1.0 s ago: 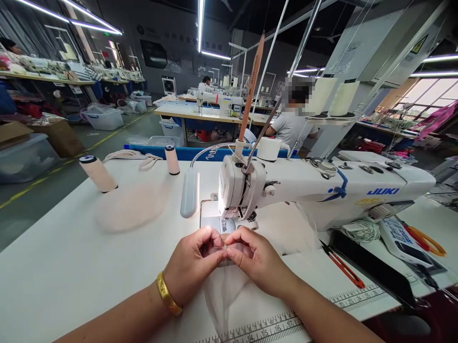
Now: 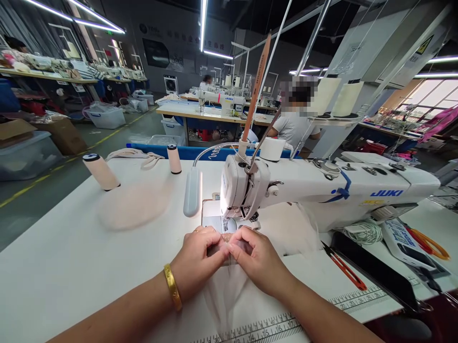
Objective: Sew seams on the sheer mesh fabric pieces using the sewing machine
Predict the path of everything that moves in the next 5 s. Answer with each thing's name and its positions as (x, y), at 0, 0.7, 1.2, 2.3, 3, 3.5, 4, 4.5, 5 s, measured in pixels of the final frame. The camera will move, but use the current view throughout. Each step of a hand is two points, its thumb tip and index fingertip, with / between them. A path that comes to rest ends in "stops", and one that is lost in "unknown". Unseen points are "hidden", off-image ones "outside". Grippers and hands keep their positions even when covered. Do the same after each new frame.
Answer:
sheer pale pink mesh piece: (228, 280) (232, 272) (231, 265) (233, 236) (233, 231) (232, 253) (230, 243) (229, 235) (227, 244)
left hand: (231, 245)/(215, 260) (223, 239)/(226, 252) (223, 241)/(227, 246) (217, 243)/(223, 240) (225, 237)/(230, 242) (222, 258)/(230, 272) (223, 241)/(222, 255) (222, 235)/(226, 244) (216, 249)/(226, 261)
right hand: (232, 246)/(235, 253) (237, 240)/(228, 240) (238, 237)/(229, 241) (242, 234)/(235, 241) (247, 230)/(243, 243) (235, 264)/(252, 276) (236, 248)/(246, 261) (238, 234)/(231, 240) (234, 260)/(236, 265)

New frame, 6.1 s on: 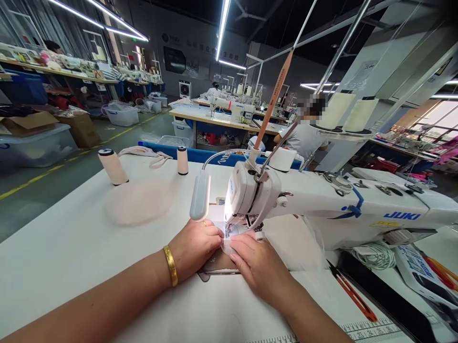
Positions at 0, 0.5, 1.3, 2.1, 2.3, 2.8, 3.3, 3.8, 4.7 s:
sheer pale pink mesh piece: (227, 245) (227, 241) (227, 257) (228, 250) (228, 250) (228, 242) (228, 236) (219, 237) (214, 263)
left hand: (220, 238)/(225, 247) (219, 235)/(218, 243) (219, 253)/(212, 267) (221, 245)/(222, 255) (219, 259)/(225, 276) (214, 251)/(221, 265) (219, 237)/(226, 241) (210, 254)/(210, 253) (206, 233)/(202, 246)
right hand: (236, 252)/(232, 259) (236, 250)/(227, 247) (242, 264)/(232, 269) (250, 255)/(234, 255) (243, 263)/(230, 267) (244, 256)/(230, 259) (246, 248)/(230, 240) (236, 256)/(218, 250) (224, 295)/(228, 299)

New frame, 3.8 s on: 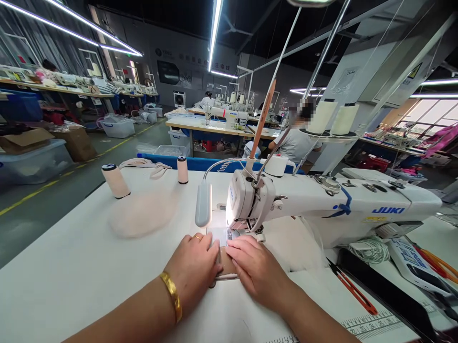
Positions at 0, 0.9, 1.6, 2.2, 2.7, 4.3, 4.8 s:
sheer pale pink mesh piece: (223, 242) (219, 268) (231, 267) (232, 266) (232, 267) (253, 272) (230, 259)
left hand: (215, 260)/(215, 259) (210, 239)/(207, 252) (222, 250)/(234, 256) (222, 251)/(240, 251) (222, 251)/(238, 254) (248, 306)/(244, 305) (228, 278)/(221, 265)
right hand: (240, 260)/(223, 254) (232, 298)/(235, 301) (236, 259)/(244, 273) stops

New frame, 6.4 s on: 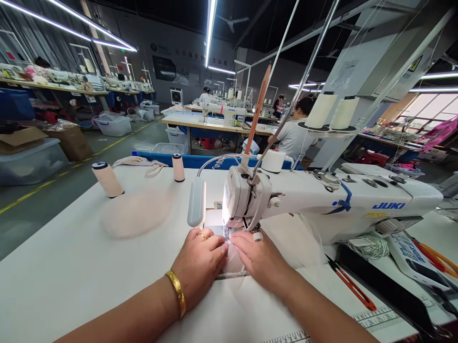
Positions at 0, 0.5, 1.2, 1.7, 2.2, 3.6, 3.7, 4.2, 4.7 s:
sheer pale pink mesh piece: (233, 257) (236, 251) (233, 242) (231, 255) (230, 253) (226, 243) (227, 241) (229, 244) (227, 247)
left hand: (224, 251)/(230, 250) (228, 272)/(220, 268) (222, 250)/(225, 250) (225, 256)/(230, 267) (225, 251)/(227, 261) (223, 247)/(217, 239) (220, 247)/(211, 252) (222, 258)/(218, 260) (223, 257)/(220, 248)

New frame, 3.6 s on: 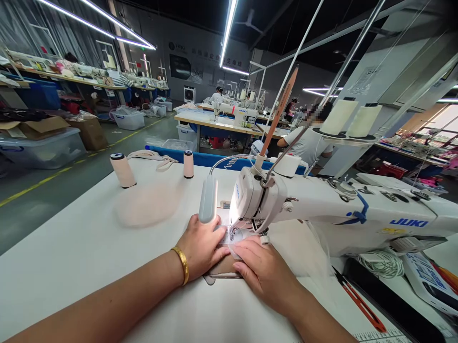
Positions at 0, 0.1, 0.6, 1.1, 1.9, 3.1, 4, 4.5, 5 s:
sheer pale pink mesh piece: (231, 242) (233, 241) (234, 244) (232, 247) (234, 251) (233, 243) (223, 241) (140, 326) (123, 220)
left hand: (227, 246)/(222, 237) (225, 246)/(216, 249) (226, 257)/(222, 258) (227, 255)/(224, 247) (229, 256)/(235, 263) (222, 250)/(231, 261) (210, 240)/(211, 250) (140, 274)/(151, 296) (116, 197)/(111, 210)
right hand: (239, 260)/(231, 259) (240, 262)/(232, 259) (242, 257)/(238, 267) (246, 255)/(237, 252) (245, 259)/(236, 264) (249, 254)/(232, 247) (241, 261)/(226, 260) (166, 299)/(183, 291) (139, 218)/(156, 223)

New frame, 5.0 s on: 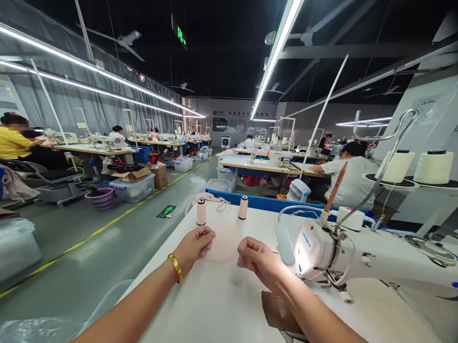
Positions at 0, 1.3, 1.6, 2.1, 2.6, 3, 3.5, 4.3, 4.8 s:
sheer pale pink mesh piece: (225, 248) (219, 240) (220, 241) (225, 236) stops
sheer pale pink mesh piece: hidden hidden hidden hidden outside outside outside outside (307, 316)
left hand: (221, 230)/(212, 239) (207, 223)/(203, 221) (206, 222)/(202, 220) unknown
right hand: (237, 247)/(243, 253) (226, 219)/(230, 214) (234, 220)/(236, 219) (225, 272)/(225, 255) outside outside outside (373, 323)/(363, 298) (328, 330)/(313, 304)

